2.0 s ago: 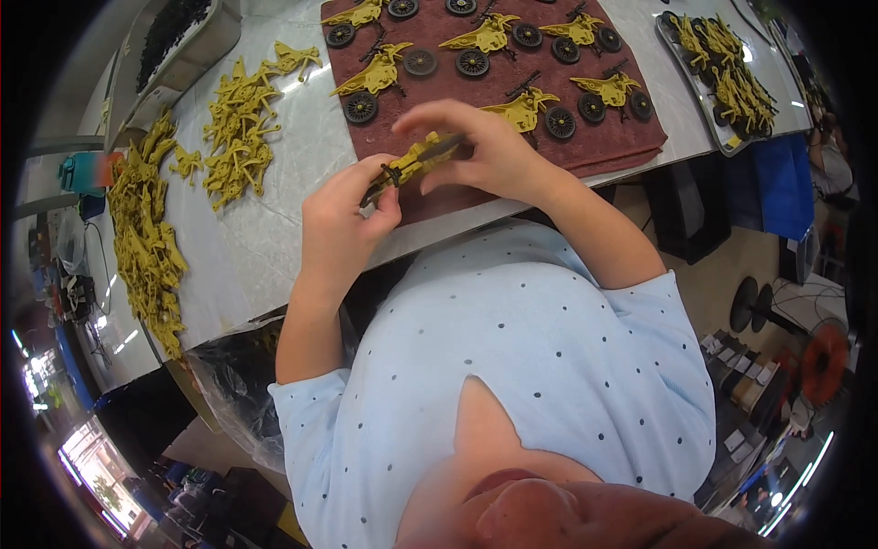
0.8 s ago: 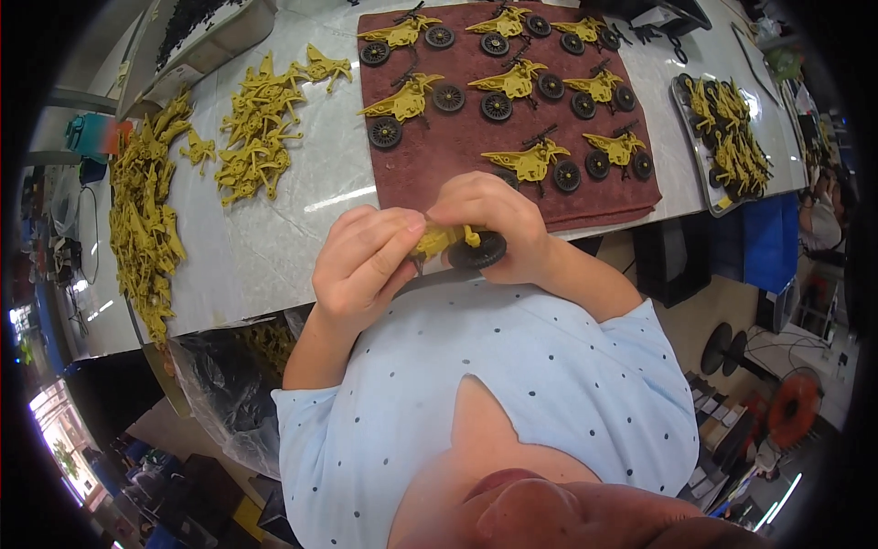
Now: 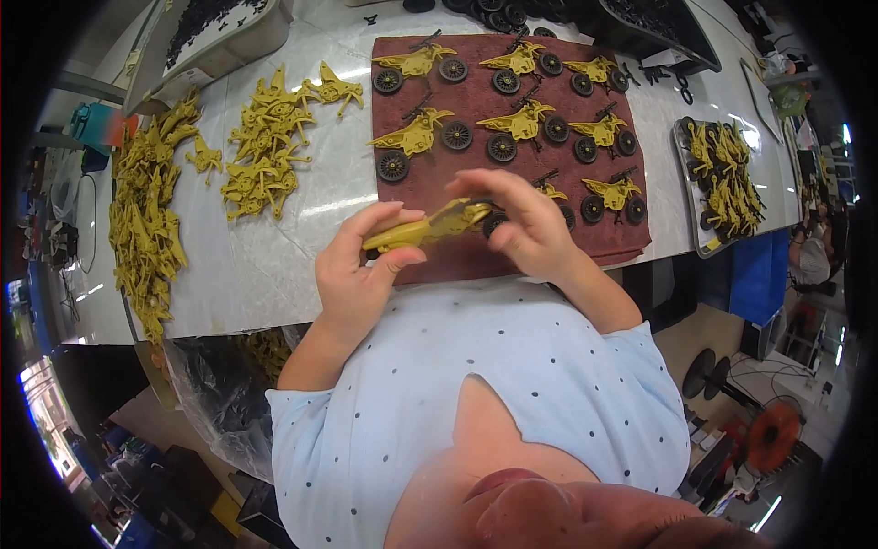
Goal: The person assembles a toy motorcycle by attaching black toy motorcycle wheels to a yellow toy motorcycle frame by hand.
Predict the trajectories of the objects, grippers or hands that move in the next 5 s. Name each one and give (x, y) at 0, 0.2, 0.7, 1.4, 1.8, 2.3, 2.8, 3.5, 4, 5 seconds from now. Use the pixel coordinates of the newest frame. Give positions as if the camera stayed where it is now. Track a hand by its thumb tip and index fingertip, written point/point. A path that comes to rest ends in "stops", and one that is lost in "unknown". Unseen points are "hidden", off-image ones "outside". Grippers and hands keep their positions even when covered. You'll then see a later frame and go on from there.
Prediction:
yellow toy motorcycle with black wheels: (434, 226) (439, 235) (436, 239) (462, 249) (458, 258) (458, 263) (427, 236) (456, 227) (669, 178) (682, 193)
left hand: (421, 253)/(392, 202) (432, 259)/(414, 215) (421, 248)/(417, 217) (431, 274)/(436, 247) (427, 274)/(435, 245) (431, 274)/(438, 251) (426, 275)/(434, 273) (438, 244)/(429, 214) (378, 197)/(372, 167) (261, 174)/(247, 153)
right hand: (474, 238)/(462, 184) (452, 260)/(456, 211) (451, 247)/(452, 216) (491, 194)/(451, 203) (461, 302)/(455, 229) (453, 286)/(452, 242) (491, 216)/(464, 175) (478, 236)/(468, 205) (683, 183)/(696, 189) (635, 173)/(642, 155)

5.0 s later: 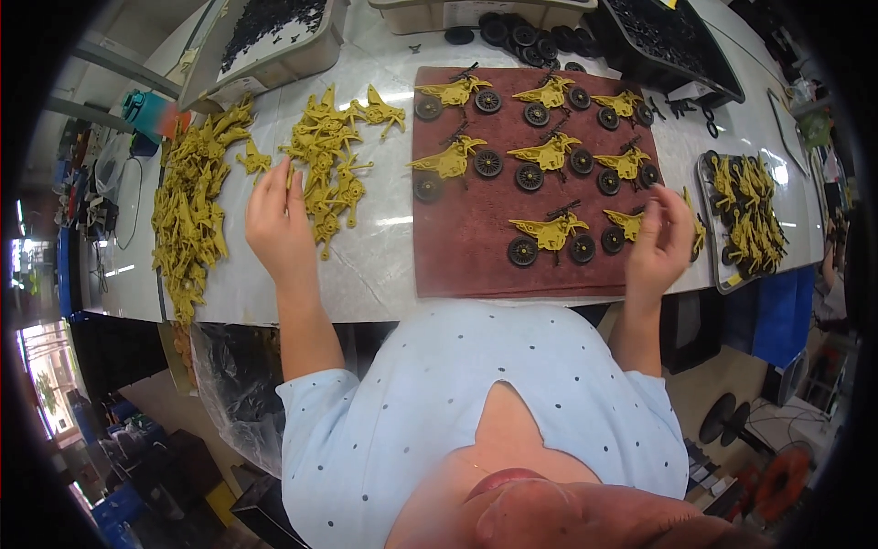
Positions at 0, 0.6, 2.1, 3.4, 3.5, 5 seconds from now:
yellow toy motorcycle with black wheels: (550, 232) hidden (556, 236) (567, 229) (566, 231) (559, 259)
yellow toy motorcycle frame half: hidden (546, 226) (552, 233) (566, 226) (565, 228) (563, 258)
left hand: (305, 183)/(294, 163) (523, 256)/(543, 202) (530, 254)/(541, 225) (536, 244)/(553, 221) (537, 247)/(556, 223) (537, 269)/(560, 248)
right hand: (651, 203)/(658, 186) (568, 244)/(553, 222) (567, 252)/(571, 226) (580, 230)/(582, 201) (573, 233)/(571, 210) (583, 238)/(559, 255)

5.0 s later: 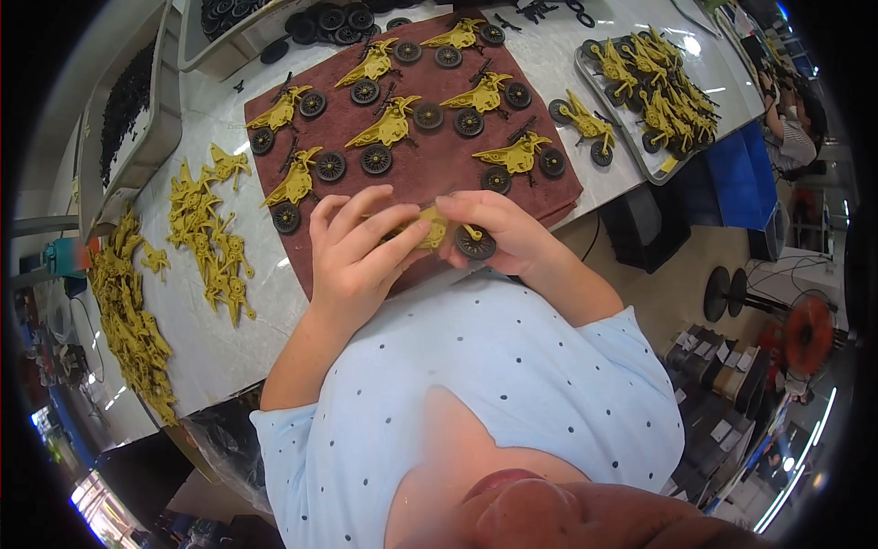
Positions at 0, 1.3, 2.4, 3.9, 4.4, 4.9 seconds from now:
yellow toy motorcycle with black wheels: (432, 231) (596, 114) stops
yellow toy motorcycle frame half: hidden (229, 249) (494, 147) (517, 149) (509, 150) (508, 154)
left hand: (412, 251)/(419, 223) (251, 266)/(223, 259) (466, 184)/(475, 139) (501, 176)/(498, 148) (497, 172)/(492, 154) (496, 166)/(502, 141)
right hand: (445, 199)/(431, 226) (614, 111)/(651, 111) (512, 141)/(504, 123) (524, 152)/(533, 133) (529, 170)/(518, 149) (521, 158)/(517, 142)

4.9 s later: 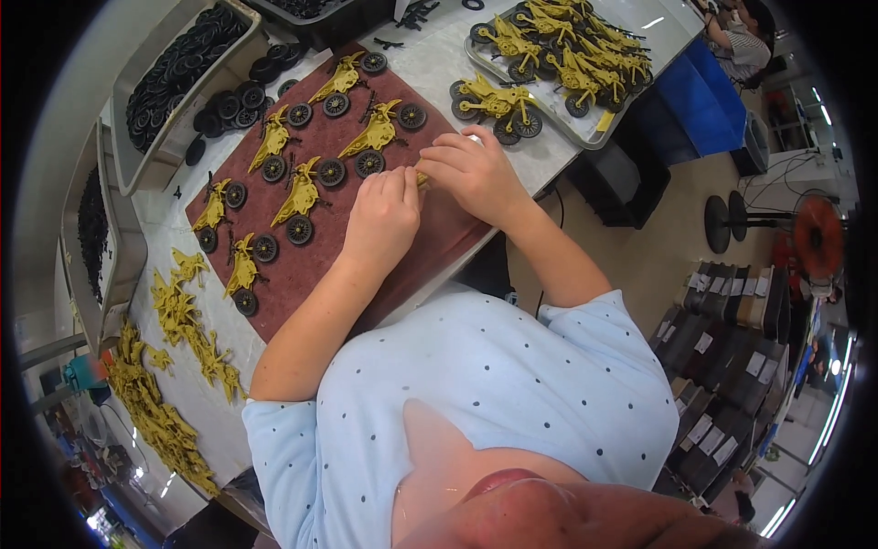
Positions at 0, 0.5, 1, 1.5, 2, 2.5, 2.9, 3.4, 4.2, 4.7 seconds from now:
yellow toy motorcycle with black wheels: (421, 180) (418, 180) (415, 181) (416, 210) (426, 242) (393, 211) (406, 217) (411, 217) (404, 262) (407, 273)
left hand: (414, 194)/(410, 168) (415, 195)/(409, 171) (412, 193)/(410, 175) (412, 228)/(400, 197) (418, 261)/(413, 226) (383, 256)/(373, 214) (399, 258)/(387, 221) (398, 256)/(391, 219) (400, 279)/(392, 245) (401, 291)/(396, 253)
right hand: (435, 177)/(426, 164) (436, 176)/(429, 166) (434, 176)/(430, 167) (426, 232)/(420, 184) (432, 261)/(428, 213) (411, 267)/(433, 233) (420, 240)/(429, 239) (415, 239)/(425, 239) (407, 272)/(410, 229) (404, 285)/(416, 249)

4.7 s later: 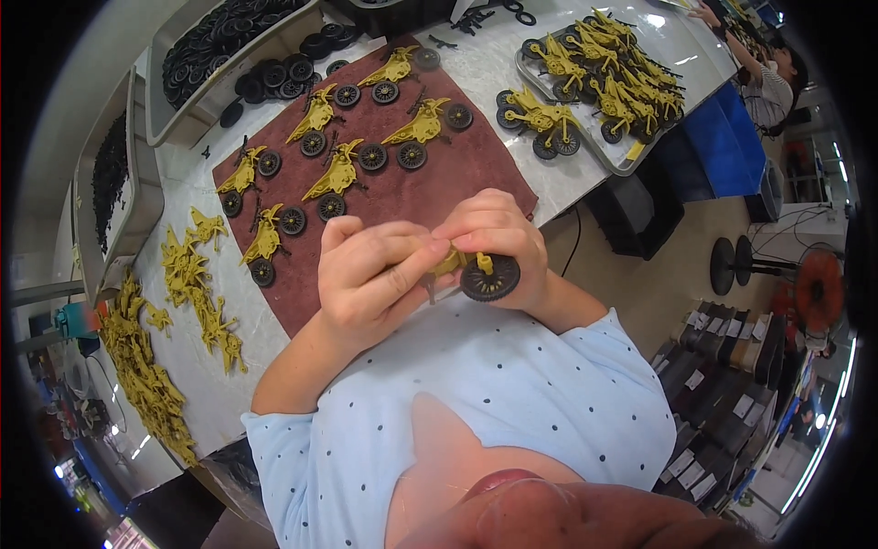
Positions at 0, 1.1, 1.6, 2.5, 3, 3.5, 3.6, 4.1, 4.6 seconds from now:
yellow toy motorcycle with black wheels: (451, 261) (406, 228) (415, 249) (445, 261) (548, 124) (547, 110) (541, 110) (526, 114) (537, 128)
yellow toy motorcycle frame half: hidden hidden hidden hidden hidden (223, 312) (228, 320) (227, 335) (362, 235)
left hand: (435, 280)/(441, 240) (385, 239)/(378, 218) (408, 280)/(414, 245) (420, 282)/(429, 256) (383, 277)/(395, 243) (220, 304)/(199, 305) (215, 308)/(191, 313) (240, 349)/(224, 345) (348, 269)/(332, 233)
right hand: (439, 275)/(462, 240) (416, 248)/(423, 206) (425, 212)/(412, 245) (432, 228)/(427, 250) (534, 135)/(568, 125) (544, 125)/(600, 110) (540, 123)/(593, 105) (501, 129)/(531, 99) (389, 222)/(379, 196)

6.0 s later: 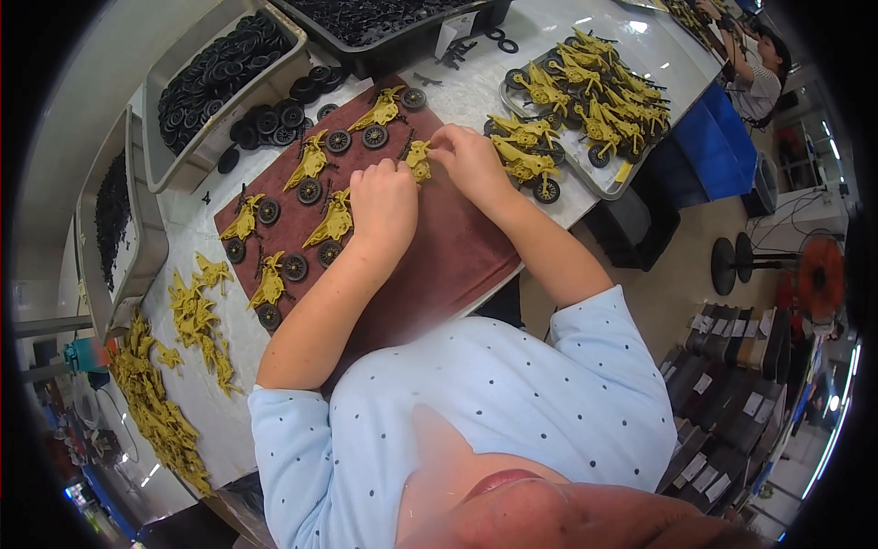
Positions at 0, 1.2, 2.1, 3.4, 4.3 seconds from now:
yellow toy motorcycle with black wheels: (416, 165) (424, 261) (412, 261) (435, 291) (394, 275)
yellow toy motorcycle frame half: (417, 161) (420, 260) (408, 260) (431, 290) (392, 280)
left hand: (412, 189)/(402, 176) (406, 292)/(398, 250) (398, 303)/(382, 272) (416, 315)/(416, 291) (371, 295)/(361, 261)
right hand: (432, 153)/(437, 143) (427, 288)/(417, 243) (419, 318)/(428, 277) (429, 322)/(425, 266) (437, 251)/(427, 188)

